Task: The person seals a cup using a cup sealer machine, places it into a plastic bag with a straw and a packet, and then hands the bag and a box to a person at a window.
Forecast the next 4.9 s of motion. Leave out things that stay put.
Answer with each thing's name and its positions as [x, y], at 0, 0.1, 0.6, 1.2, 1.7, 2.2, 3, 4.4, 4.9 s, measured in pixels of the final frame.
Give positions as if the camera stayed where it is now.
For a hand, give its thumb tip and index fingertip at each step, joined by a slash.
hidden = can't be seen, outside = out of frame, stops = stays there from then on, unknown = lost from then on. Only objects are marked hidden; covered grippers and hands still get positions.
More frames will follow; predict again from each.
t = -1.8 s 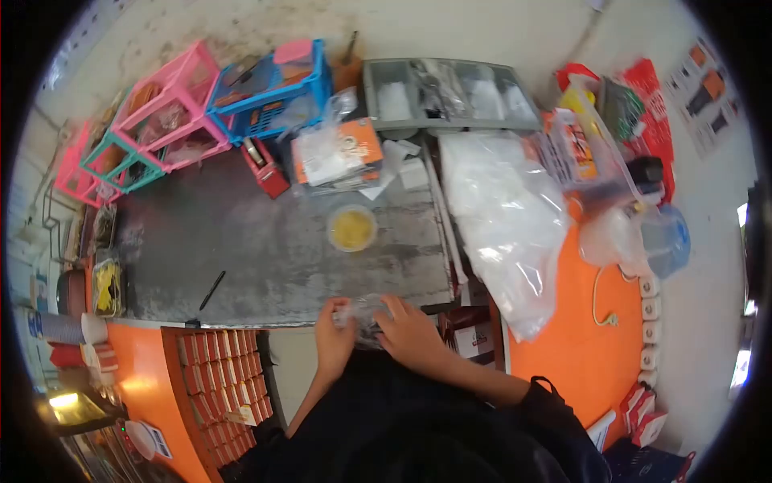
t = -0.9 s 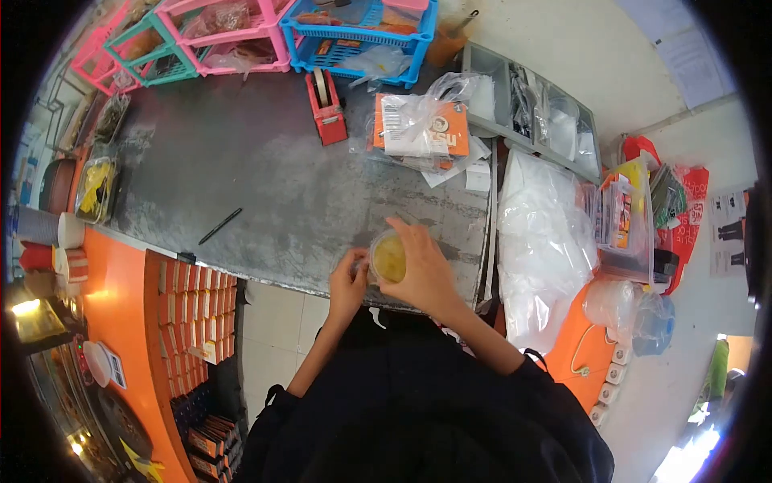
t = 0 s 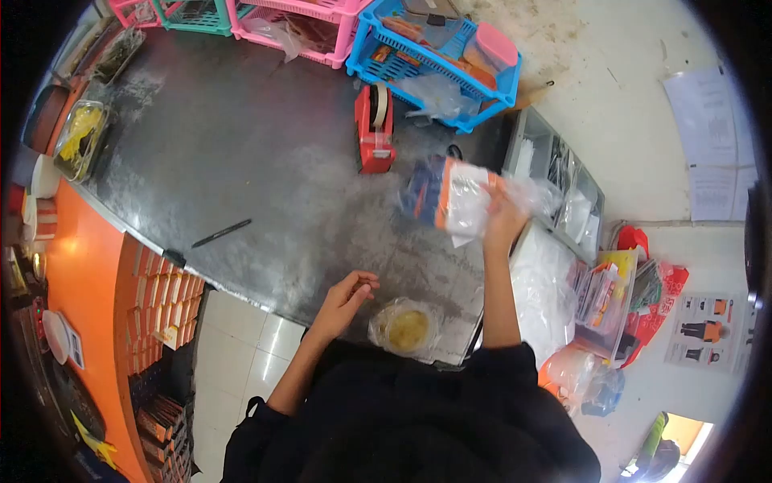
clear plastic cup bag: [404, 328] [404, 328] [404, 328] [407, 325] [410, 328] [448, 341] [450, 328] stops
bagged orange and navy food boxes: [452, 197] [466, 218] [560, 271] [467, 226] [475, 225] stops
left hand: [370, 290]/[374, 280] [384, 271]/[391, 258] [523, 279]/[500, 239] [394, 340]/[366, 309] [403, 339]/[397, 337] [427, 344]/[439, 326] [432, 322]/[432, 314] unknown
right hand: [509, 189]/[493, 188] [548, 197]/[529, 200] [629, 239]/[616, 246] [496, 238]/[510, 232] [454, 336]/[458, 333] [485, 363]/[508, 330] [561, 214]/[560, 211] unknown

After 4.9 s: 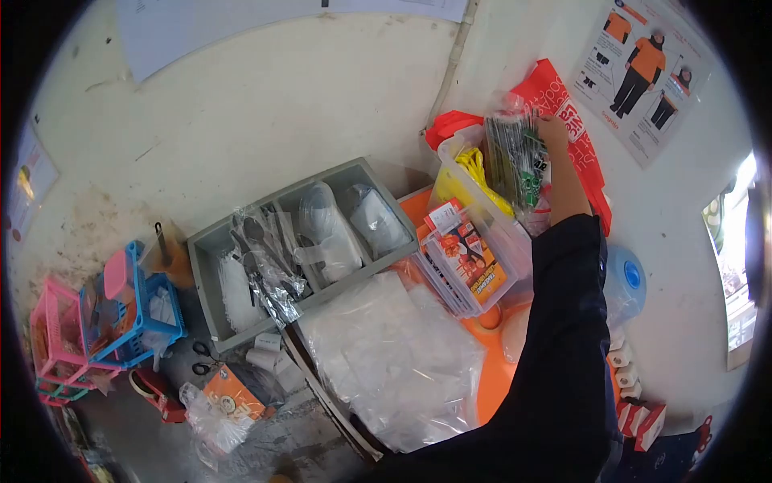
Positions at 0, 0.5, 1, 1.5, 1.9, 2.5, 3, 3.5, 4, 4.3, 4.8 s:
wrapped black straw: hidden [488, 106] [297, 420] outside hidden hidden hidden hidden hidden hidden hidden
left hand: outside/[219, 480] outside outside outside outside outside outside outside outside stops
right hand: [534, 119]/[539, 119] [573, 89]/[559, 80] outside outside outside outside outside outside outside outside outside

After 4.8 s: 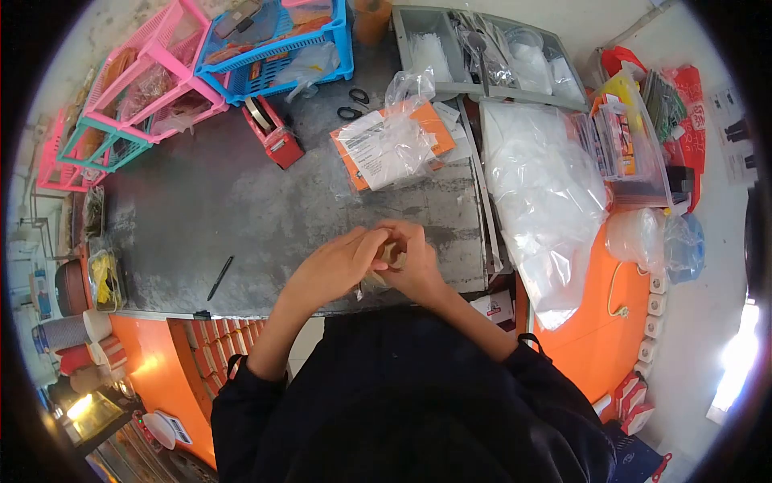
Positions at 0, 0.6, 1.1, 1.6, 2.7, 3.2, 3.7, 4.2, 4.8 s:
clear plastic cup bag: [381, 266] [376, 268] [381, 271] [384, 272] [374, 262] [370, 256] [384, 260] [443, 245] [444, 247]
sealed cup of yellow drink: [386, 260] [386, 260] [386, 260] [386, 260] [386, 260] [386, 260] [386, 263] [441, 252] [440, 255]
bagged orange and navy food boxes: [392, 145] [392, 145] [392, 145] [392, 145] [392, 145] [392, 145] [392, 145] [401, 142] [399, 184]
wrapped black straw: hidden hidden hidden hidden [385, 268] [383, 267] [381, 265] [439, 257] hidden
left hand: [382, 259]/[383, 240] [374, 242]/[388, 200] [370, 248]/[392, 212] [377, 258]/[392, 227] [351, 238]/[351, 230] [354, 224]/[353, 222] [386, 164]/[362, 113] [387, 94]/[396, 96] [414, 160]/[425, 166]
right hand: [371, 263]/[387, 224] [376, 229]/[382, 212] [381, 243]/[376, 230] [384, 250]/[381, 243] [378, 226]/[383, 233] [356, 234]/[360, 219] [393, 252]/[401, 217] [445, 232]/[478, 196] [457, 239]/[494, 187]

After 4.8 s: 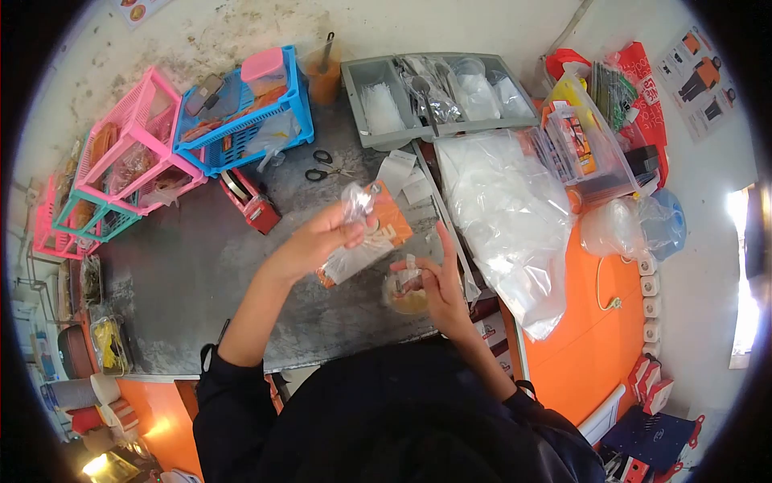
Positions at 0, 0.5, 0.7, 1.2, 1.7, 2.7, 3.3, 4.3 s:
clear plastic cup bag: [408, 286] [401, 303] [395, 290] [382, 265] [380, 280] [393, 312] [389, 319] [385, 323]
sealed cup of yellow drink: [409, 293] [397, 313] [391, 299] [392, 298] [386, 301] [387, 308] stops
bagged orange and navy food boxes: [359, 238] [349, 254] [348, 246] [344, 247] [342, 247] [346, 255] stops
left hand: [363, 219]/[375, 221] [390, 286]/[385, 282] [353, 261]/[368, 268] [336, 269]/[359, 275] [346, 260]/[364, 266] [374, 283]/[380, 279] [372, 290]/[373, 287] [366, 296]/[369, 292]
right hand: [418, 277]/[443, 225] [395, 287]/[406, 233] [391, 277]/[370, 243] [372, 87]/[375, 86] [376, 70]/[377, 65] [394, 286]/[387, 280] [388, 290]/[396, 279] [376, 294]/[376, 293]

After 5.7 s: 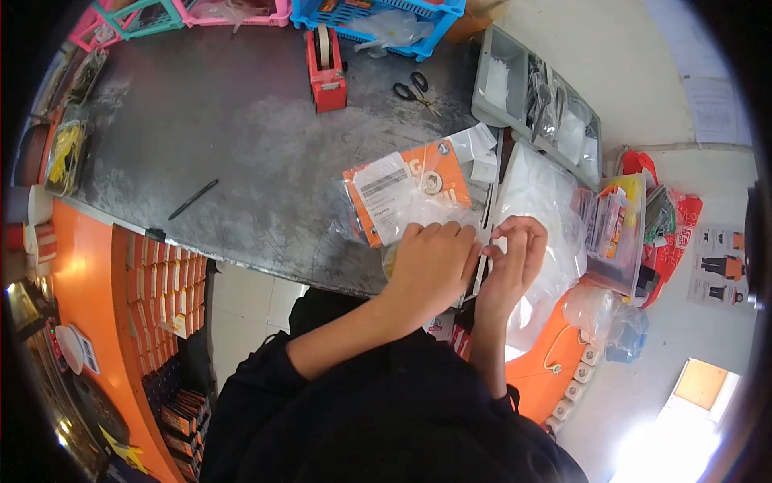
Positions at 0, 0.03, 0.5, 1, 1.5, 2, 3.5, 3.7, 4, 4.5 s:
clear plastic cup bag: [392, 260] [393, 258] [466, 373] [504, 433] [523, 462] [534, 446] [483, 415] [508, 428] [481, 405] [600, 471]
sealed cup of yellow drink: [392, 264] [392, 264] [435, 339] [469, 397] [492, 435] [502, 427] [464, 404] [489, 415] [465, 395] [591, 467]
bagged orange and navy food boxes: [404, 193] [404, 193] [424, 195] [534, 393] [531, 401] [528, 390] [526, 387] [527, 387] [529, 387] [625, 432]
wrapped black straw: hidden hidden hidden hidden hidden hidden [495, 421] [524, 427] [491, 403] [611, 464]
left hand: [471, 250]/[464, 247] [472, 249]/[465, 245] [463, 263]/[462, 229] [560, 431]/[575, 412] [546, 409]/[549, 414] [535, 396]/[543, 396] [541, 409]/[544, 408] [549, 402]/[551, 401] [543, 404]/[547, 408] [648, 428]/[652, 428]
right hand: [520, 231]/[510, 229] [526, 234]/[512, 231] [450, 267]/[457, 256] [551, 474]/[556, 453] [543, 449]/[538, 443] [552, 437]/[545, 431] [484, 415]/[480, 420] [512, 426]/[502, 432] [476, 400]/[481, 404] [603, 459]/[604, 467]

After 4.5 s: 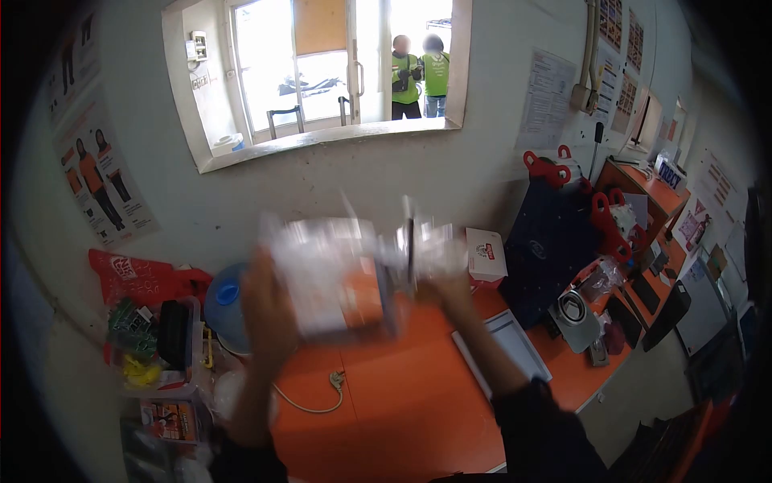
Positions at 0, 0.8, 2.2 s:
clear plastic cup bag: [437, 248] [379, 106] [379, 98]
sealed cup of yellow drink: [439, 257] [380, 112] [381, 107]
bagged orange and navy food boxes: [330, 280] [303, 117] [300, 115]
wrapped black straw: [410, 248] [357, 99] [354, 87]
left hand: [277, 274]/[273, 250] [299, 73]/[292, 67] unknown
right hand: [409, 270]/[426, 238] [362, 105]/[396, 97] unknown

